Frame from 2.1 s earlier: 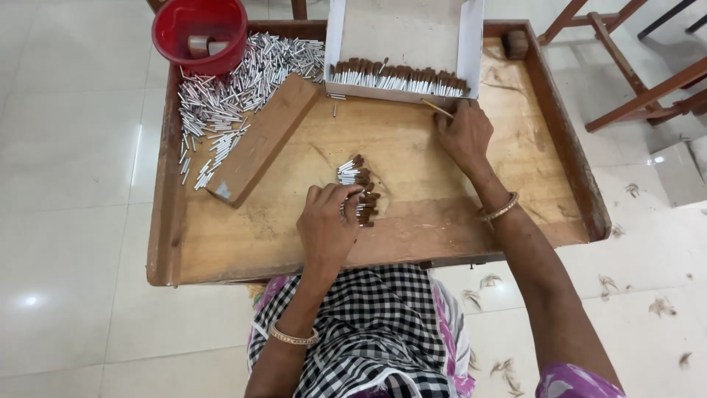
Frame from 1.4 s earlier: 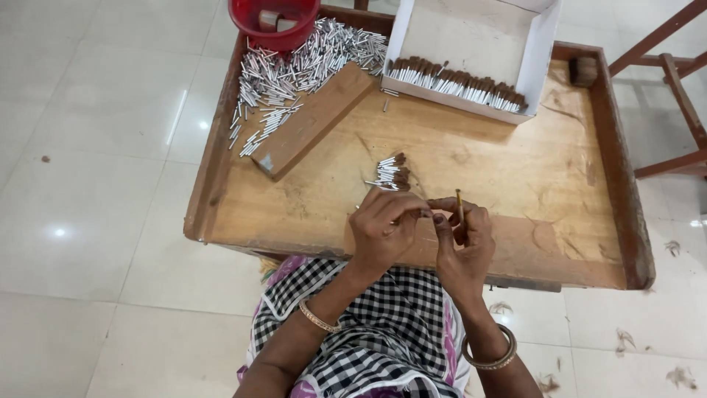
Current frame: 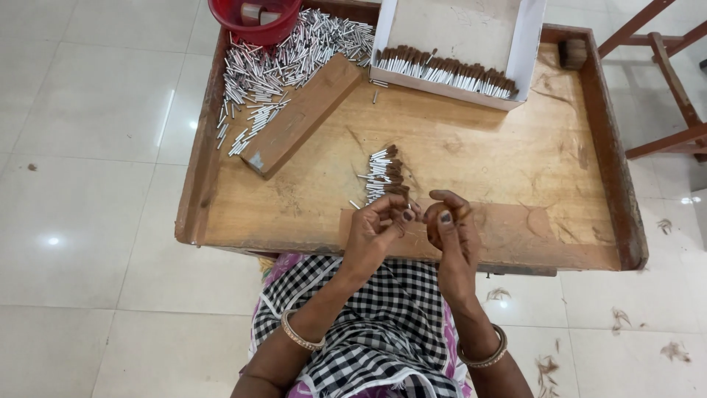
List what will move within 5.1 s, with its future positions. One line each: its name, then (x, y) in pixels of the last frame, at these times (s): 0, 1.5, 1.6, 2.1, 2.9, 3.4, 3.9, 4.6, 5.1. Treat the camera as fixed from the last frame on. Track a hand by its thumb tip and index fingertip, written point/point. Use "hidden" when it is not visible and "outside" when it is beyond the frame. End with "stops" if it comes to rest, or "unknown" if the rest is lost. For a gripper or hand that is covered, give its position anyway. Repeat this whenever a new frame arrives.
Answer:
left hand: (410, 218)/(416, 209) (344, 169)/(360, 144) (351, 171)/(368, 145) (330, 186)/(353, 160) (386, 237)/(378, 214) (378, 237)/(381, 223) (381, 237)/(382, 224) (376, 242)/(385, 207) (373, 246)/(385, 208)
right hand: (445, 211)/(429, 201) (389, 221)/(382, 209) (401, 218)/(394, 204) (397, 223)/(385, 203) (406, 221)/(393, 205) (402, 214)/(386, 193) (399, 206)/(386, 186) (401, 201)/(386, 181) (404, 201)/(388, 185)

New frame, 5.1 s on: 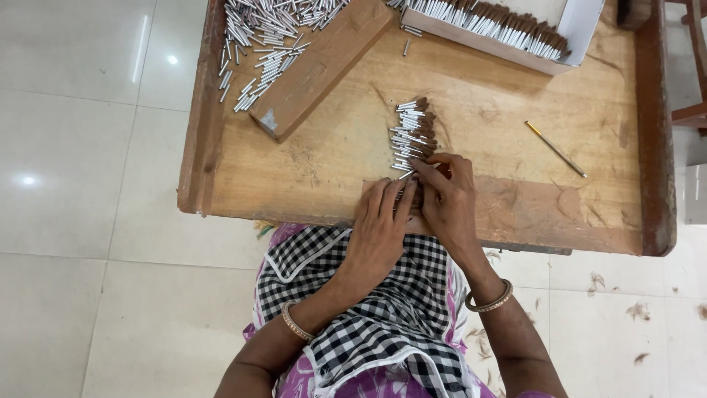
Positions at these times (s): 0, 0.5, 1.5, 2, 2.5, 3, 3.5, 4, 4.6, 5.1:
left hand: (390, 225)/(409, 186) (405, 213)/(403, 164) (395, 218)/(412, 186) (391, 221)/(415, 178) (395, 222)/(414, 183) (394, 222)/(420, 187) (398, 216)/(416, 176) (399, 216)/(421, 171) (406, 214)/(422, 165) (399, 217)/(416, 182)
right hand: (430, 180)/(416, 161) (434, 187)/(416, 165) (428, 175)/(415, 153) (435, 178)/(424, 162) (442, 174)/(430, 144) (438, 171)/(421, 153) (443, 178)/(424, 159) (444, 147)/(428, 135) (448, 195)/(449, 161) (427, 157)/(416, 133)

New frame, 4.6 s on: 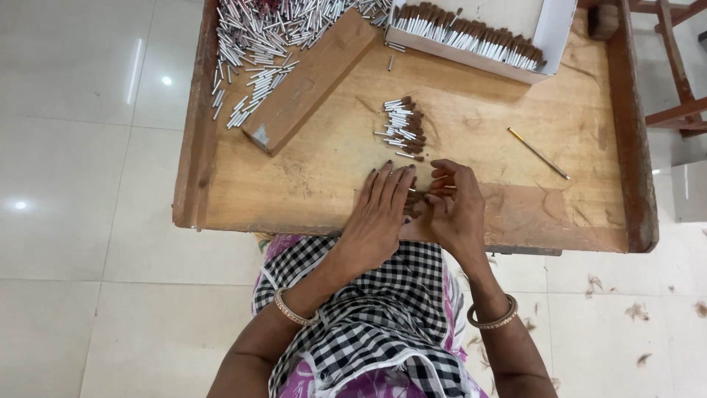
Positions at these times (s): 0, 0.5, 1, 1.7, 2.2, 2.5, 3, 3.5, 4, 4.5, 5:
left hand: (397, 218)/(408, 169) (390, 221)/(404, 186) (391, 221)/(404, 187) (411, 214)/(404, 178) (411, 215)/(403, 179) (411, 215)/(404, 179) (422, 214)/(399, 159) (427, 215)/(402, 164) (427, 213)/(404, 166) (433, 211)/(402, 151) (431, 212)/(403, 159)
right hand: (436, 197)/(434, 164) (414, 162)/(402, 139) (433, 174)/(413, 147) (419, 160)/(410, 149) (425, 152)/(408, 127) (426, 154)/(415, 127) (425, 168)/(406, 150) (419, 149)/(405, 126) (422, 154)/(400, 127) (428, 166)/(411, 150) (429, 140)/(411, 111)

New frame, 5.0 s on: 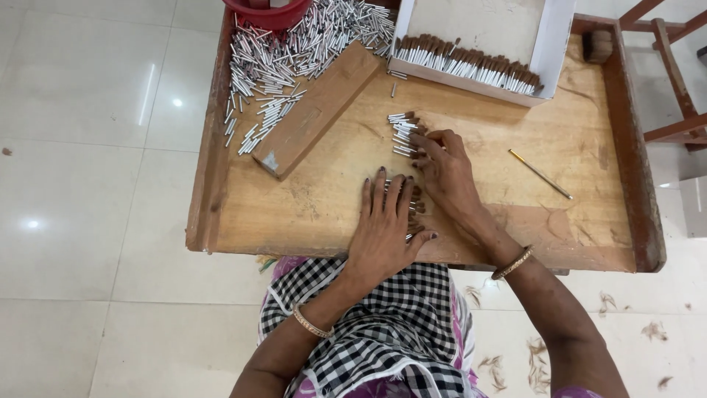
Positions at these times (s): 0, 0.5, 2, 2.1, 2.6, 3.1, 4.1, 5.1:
left hand: (434, 233)/(406, 182) (434, 231)/(408, 180) (436, 229)/(408, 176) (436, 230)/(409, 172) (440, 230)/(409, 171) (440, 228)/(411, 174) (441, 229)/(413, 174) (445, 225)/(411, 164)
right hand: (431, 164)/(413, 137) (432, 164)/(413, 146) (432, 163)/(410, 147) (433, 171)/(409, 153) (425, 154)/(418, 137) (428, 138)/(414, 119) (436, 146)/(411, 128) (427, 146)/(401, 120)

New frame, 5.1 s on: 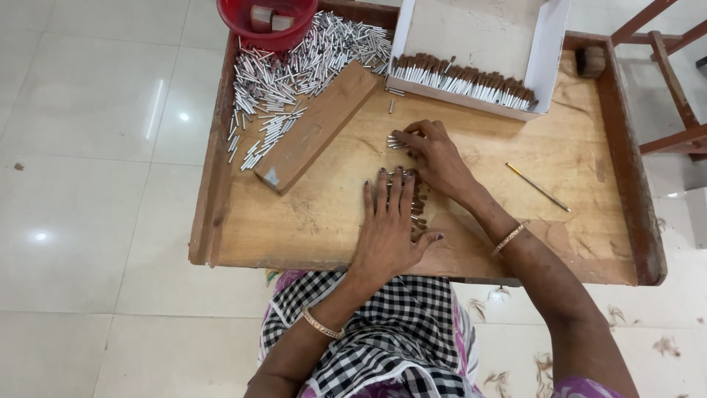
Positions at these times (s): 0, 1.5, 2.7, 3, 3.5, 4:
left hand: (441, 234)/(406, 175) (377, 205)/(397, 171) (351, 192)/(364, 157) (365, 176)/(380, 144) (374, 176)/(390, 142) (379, 185)/(396, 153)
right hand: (422, 158)/(396, 133) (413, 238)/(406, 229) (437, 221)/(437, 189) (405, 214)/(418, 157) (414, 234)/(399, 174) (421, 212)/(431, 162)

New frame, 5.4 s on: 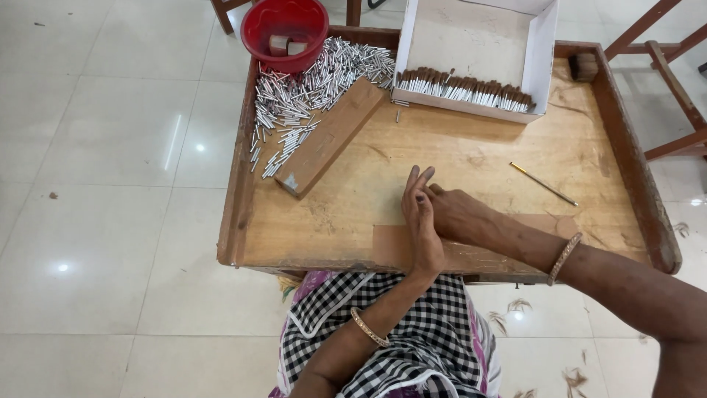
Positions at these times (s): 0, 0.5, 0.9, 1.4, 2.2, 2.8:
bunch of brown-bristled brush heads with silver ferrules: (431, 210) (424, 186) (433, 167) (439, 174) hidden hidden
left hand: (418, 197)/(432, 171) (356, 195)/(377, 172) (364, 196)/(392, 181) (376, 196)/(404, 184) (497, 199)/(480, 126) (526, 232)/(517, 153)
right hand: (433, 224)/(428, 212) (432, 182)/(430, 173) (447, 160)/(445, 143) (449, 170)/(446, 157) (436, 231)/(436, 225) (444, 218)/(445, 210)

